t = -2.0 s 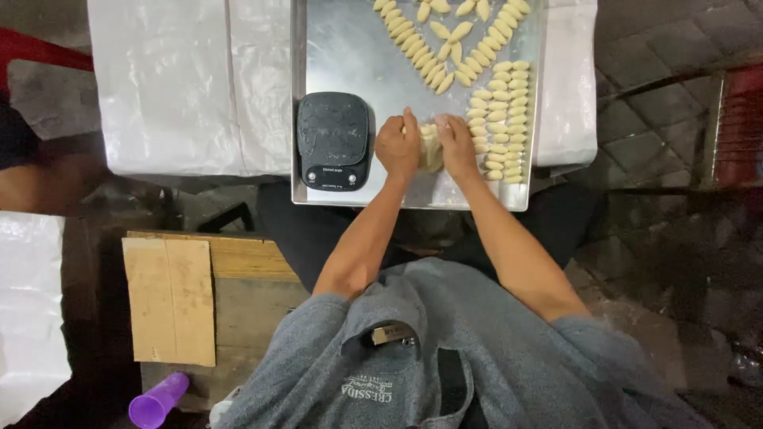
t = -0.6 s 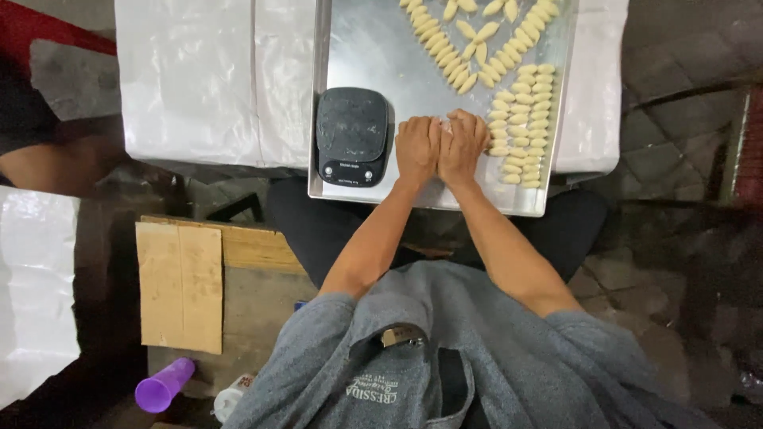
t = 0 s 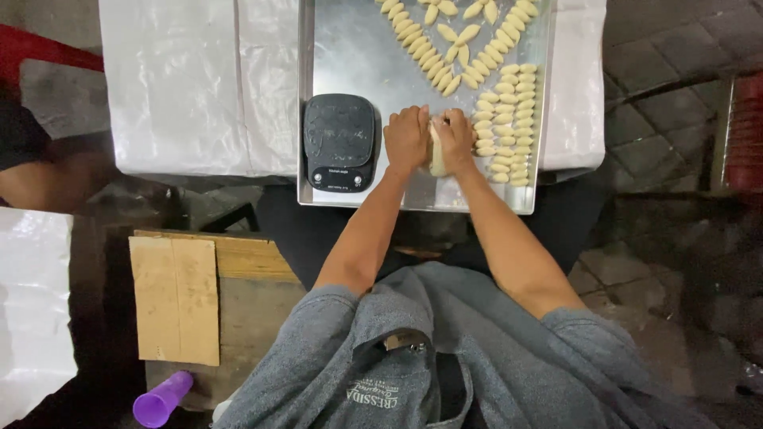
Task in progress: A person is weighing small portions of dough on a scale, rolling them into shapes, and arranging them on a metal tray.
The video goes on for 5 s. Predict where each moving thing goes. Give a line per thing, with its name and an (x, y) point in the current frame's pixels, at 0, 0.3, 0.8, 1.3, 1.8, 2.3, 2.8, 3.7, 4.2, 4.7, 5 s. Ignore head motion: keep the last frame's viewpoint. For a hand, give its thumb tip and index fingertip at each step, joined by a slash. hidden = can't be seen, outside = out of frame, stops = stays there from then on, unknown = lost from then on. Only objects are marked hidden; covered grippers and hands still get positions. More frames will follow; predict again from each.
small dough piece: hidden hidden hidden (448, 183) (440, 182) (341, 138) (346, 148) (425, 216) (423, 206) (431, 207) (424, 203)
left hand: (427, 109)/(419, 124) (425, 130)/(417, 109) (429, 165)/(448, 141) (426, 166)/(446, 140) (442, 190)/(434, 179) (342, 148)/(332, 127) (343, 145)/(343, 165) (428, 223)/(426, 205) (422, 210)/(414, 201) (422, 204)/(430, 206) (421, 207)/(416, 194)
right hand: (438, 118)/(443, 121) (470, 147)/(468, 136) (446, 165)/(456, 158) (445, 178)/(453, 177) (460, 183)/(448, 183) (461, 186)/(456, 192) (445, 195)/(441, 194) (428, 213)/(428, 212) (429, 206)/(429, 202) stops

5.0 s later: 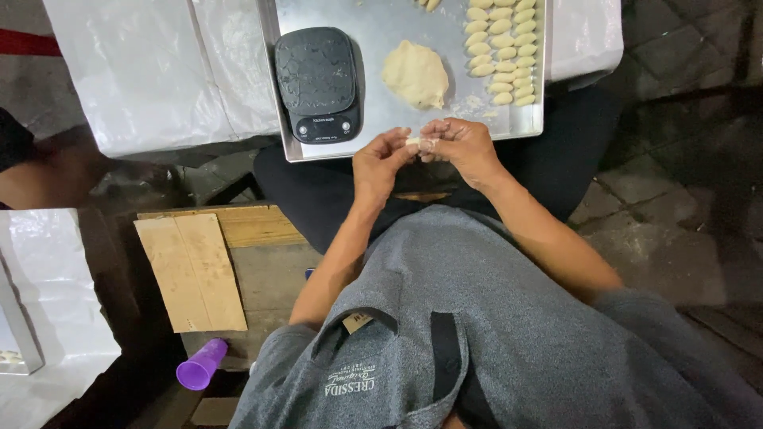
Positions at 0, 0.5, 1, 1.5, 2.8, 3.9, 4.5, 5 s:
small dough piece: (416, 142) (422, 135) hidden hidden (427, 138) (489, 84) (481, 82) (481, 82)
left hand: (414, 146)/(407, 133) (415, 139)/(422, 137) (408, 114)/(442, 99) (410, 113)/(437, 114) (381, 106)/(425, 77) (370, 127)/(387, 110) (373, 126)/(385, 115) (394, 124)/(397, 114)
right hand: (424, 141)/(425, 134) (418, 137)/(422, 123) (426, 115)/(436, 45) (400, 172)/(383, 87) (454, 78)/(458, 39) (492, 84)/(490, 76) (488, 82)/(486, 81) (460, 100)/(467, 79)

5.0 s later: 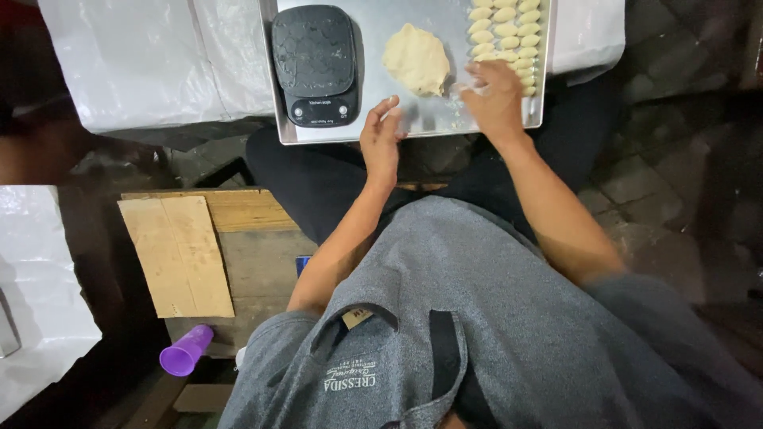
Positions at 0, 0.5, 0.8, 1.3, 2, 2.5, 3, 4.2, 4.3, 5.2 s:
small dough piece: hidden hidden hidden (428, 97) (327, 57) (410, 119) (416, 138) (384, 114) (356, 91) (318, 60)
left hand: (395, 111)/(398, 101) (434, 113)/(430, 73) (436, 116)/(428, 72) (431, 104)/(421, 84) (327, 62)/(316, 57) (409, 128)/(405, 115) (421, 148)/(415, 133) (386, 111)/(381, 105) (359, 93)/(355, 88) (320, 83)/(303, 76)
right hand: (462, 90)/(469, 69) (441, 82)/(446, 79) (442, 94)/(450, 94) (439, 93)/(434, 82) (447, 101)/(437, 106) (420, 119)/(419, 108) (428, 137)/(427, 130) (427, 131)/(428, 117) (429, 131)/(430, 119) (441, 128)/(440, 122)

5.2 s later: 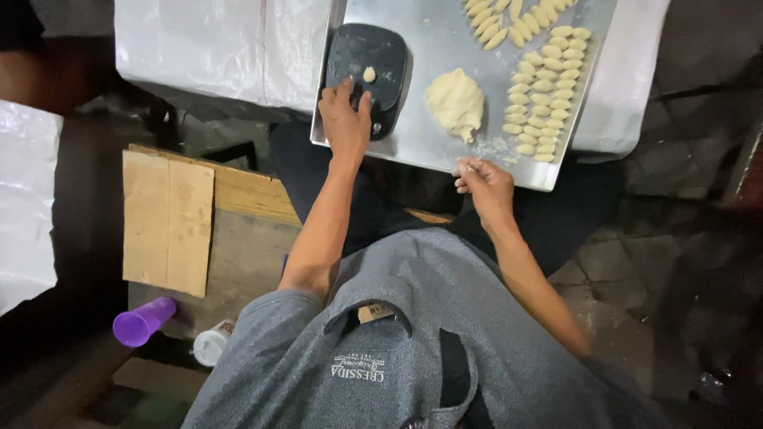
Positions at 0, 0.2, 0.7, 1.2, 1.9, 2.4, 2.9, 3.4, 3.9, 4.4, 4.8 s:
small dough piece: (368, 74) (370, 73) (464, 169) hidden hidden hidden hidden hidden hidden hidden (454, 155)
left hand: (363, 95)/(350, 84) (376, 80)/(362, 69) (457, 187)/(461, 150) (448, 151)/(464, 158) (435, 162)/(439, 144) (414, 136)/(442, 126) (425, 162)/(442, 158) (417, 148)/(423, 144) (420, 135)/(436, 122) (440, 125)/(480, 104) (412, 112)/(456, 89)
right hand: (464, 166)/(463, 161) (461, 169)/(459, 164) (473, 138)/(451, 142) (468, 146)/(482, 92) (430, 154)/(470, 102) (436, 149)/(458, 97) (431, 139)/(467, 80) (433, 181)/(442, 105) (471, 147)/(486, 88) (504, 127)/(513, 85) (491, 128)/(492, 104)

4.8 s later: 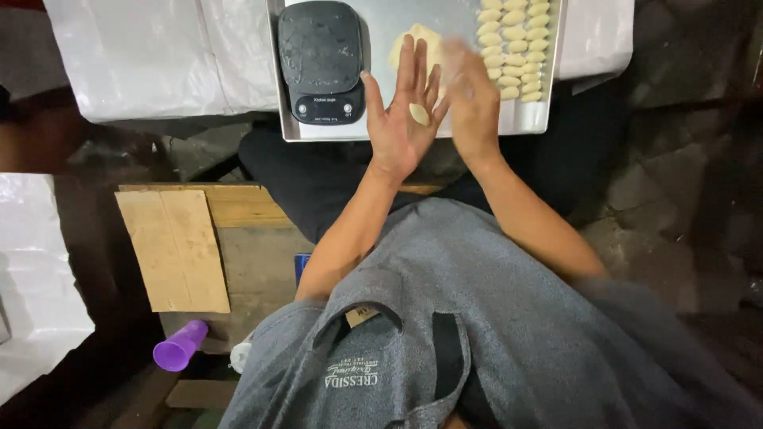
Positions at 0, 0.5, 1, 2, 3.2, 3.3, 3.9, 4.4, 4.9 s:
small dough piece: (418, 113) (414, 116) (484, 85) stops
small dough piece: hidden hidden hidden hidden (348, 50) (339, 45) (331, 80) (299, 45) (307, 45)
left hand: (366, 77)/(410, 39) (380, 85)/(405, 48) (394, 96)/(397, 70) (424, 110)/(429, 67) (343, 61)/(336, 32) (317, 54)/(306, 23) (335, 88)/(309, 69) (303, 60)/(285, 35) (321, 78)/(298, 60)
right hand: (454, 73)/(452, 46) (416, 122)/(422, 120) (488, 93)/(488, 81) (441, 87)/(451, 94) (471, 92)/(460, 91) (471, 94)/(461, 93) (463, 105)/(455, 104) (457, 112)/(450, 109) (457, 112)/(450, 112)

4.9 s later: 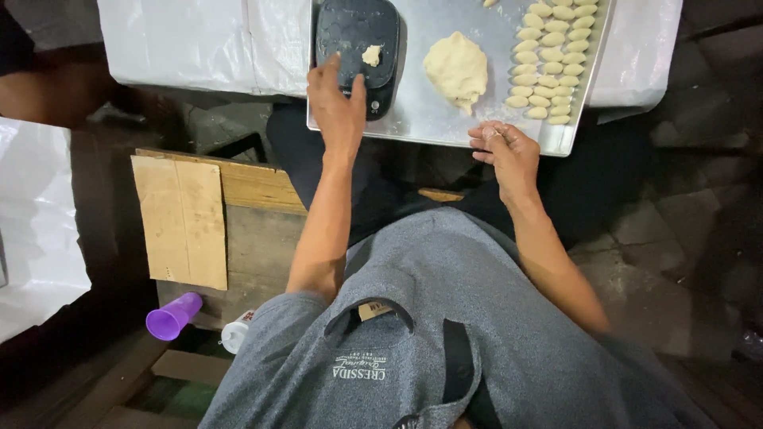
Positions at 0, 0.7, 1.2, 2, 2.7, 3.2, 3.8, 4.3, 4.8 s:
left hand: (357, 75)/(338, 54) (311, 29)/outside (379, 55)/(367, 40) (364, 59)/(358, 44) (451, 110)/(444, 79) (423, 86)/(446, 87) (438, 104)/(450, 80) (437, 105)/(459, 80) (432, 104)/(463, 106)
right hand: (488, 129)/(480, 128) (484, 130)/(477, 126) (484, 128)/(476, 127) (480, 130)/(472, 125) (464, 76)/(457, 52) (448, 108)/(461, 32) (454, 107)/(472, 28) (464, 98)/(487, 25) (453, 127)/(476, 62)

